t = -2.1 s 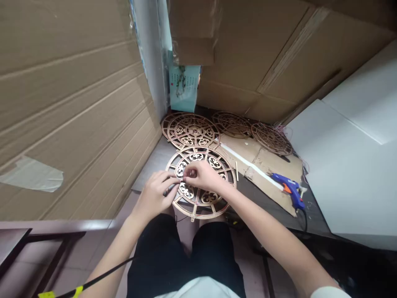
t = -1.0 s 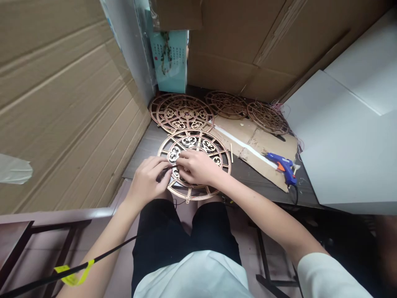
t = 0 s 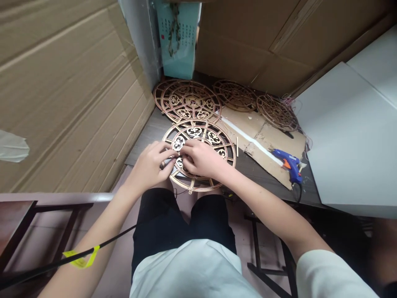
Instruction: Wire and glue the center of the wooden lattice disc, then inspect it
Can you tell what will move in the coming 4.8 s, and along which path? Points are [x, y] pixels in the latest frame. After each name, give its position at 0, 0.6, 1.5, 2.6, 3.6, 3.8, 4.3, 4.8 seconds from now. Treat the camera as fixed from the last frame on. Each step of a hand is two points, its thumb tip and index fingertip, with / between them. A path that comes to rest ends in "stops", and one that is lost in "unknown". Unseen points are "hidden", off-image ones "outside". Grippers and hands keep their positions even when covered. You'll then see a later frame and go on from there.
wooden lattice disc with red wiring: [199, 155] [199, 154] [206, 155] [212, 154] stops
left hand: [174, 160]/[178, 157] [174, 155]/[174, 155] [212, 180]/[219, 176] [218, 178]/[223, 172] stops
right hand: [185, 157]/[183, 160] [191, 150]/[192, 151] [242, 149]/[238, 139] [225, 181]/[223, 174] [230, 185]/[224, 176] [229, 186]/[224, 175] [252, 184]/[248, 178] [279, 164]/[297, 167]

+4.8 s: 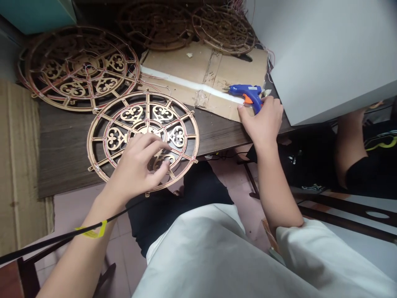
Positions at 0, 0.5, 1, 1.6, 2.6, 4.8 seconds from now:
blue hot glue gun: [249, 94] [247, 90] [210, 129] [207, 133] [208, 140] hidden
left hand: [168, 162]/[171, 152] [168, 162]/[171, 140] [168, 161]/[171, 138] [169, 161]/[172, 138] [169, 161]/[171, 139] [106, 150]/[80, 137]
right hand: [239, 108]/[257, 102] [241, 108]/[252, 98] [218, 143]/[220, 129] [219, 145]/[218, 132] [219, 148]/[212, 137] [189, 87]/[194, 102]

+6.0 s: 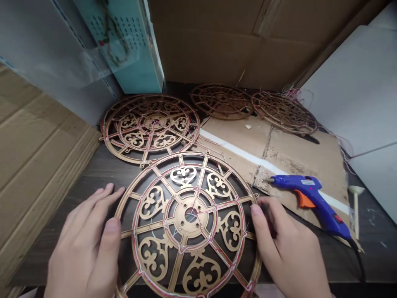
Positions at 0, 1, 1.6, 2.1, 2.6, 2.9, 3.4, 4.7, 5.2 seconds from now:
right hand: [254, 210]/[255, 212] [264, 219]/[256, 200] unknown

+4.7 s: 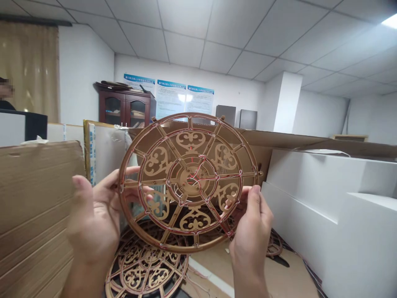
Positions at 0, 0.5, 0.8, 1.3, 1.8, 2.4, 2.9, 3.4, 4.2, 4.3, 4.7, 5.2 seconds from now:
wooden lattice disc with red wiring: [191, 179] [176, 182] [175, 183] [177, 185] [179, 186] stops
left hand: [71, 173]/[134, 169] [52, 184]/[112, 174] [43, 183]/[114, 175] [39, 182]/[113, 176] [72, 181]/[116, 178] [99, 182]/[118, 180] [108, 182]/[122, 185] [114, 182]/[122, 188] stops
right hand: [256, 186]/[239, 194] [239, 185]/[224, 195] [237, 185]/[222, 195] [237, 188]/[223, 196] [237, 188]/[225, 195] [237, 188]/[225, 196] [228, 187]/[217, 195] [231, 188]/[220, 197] stops

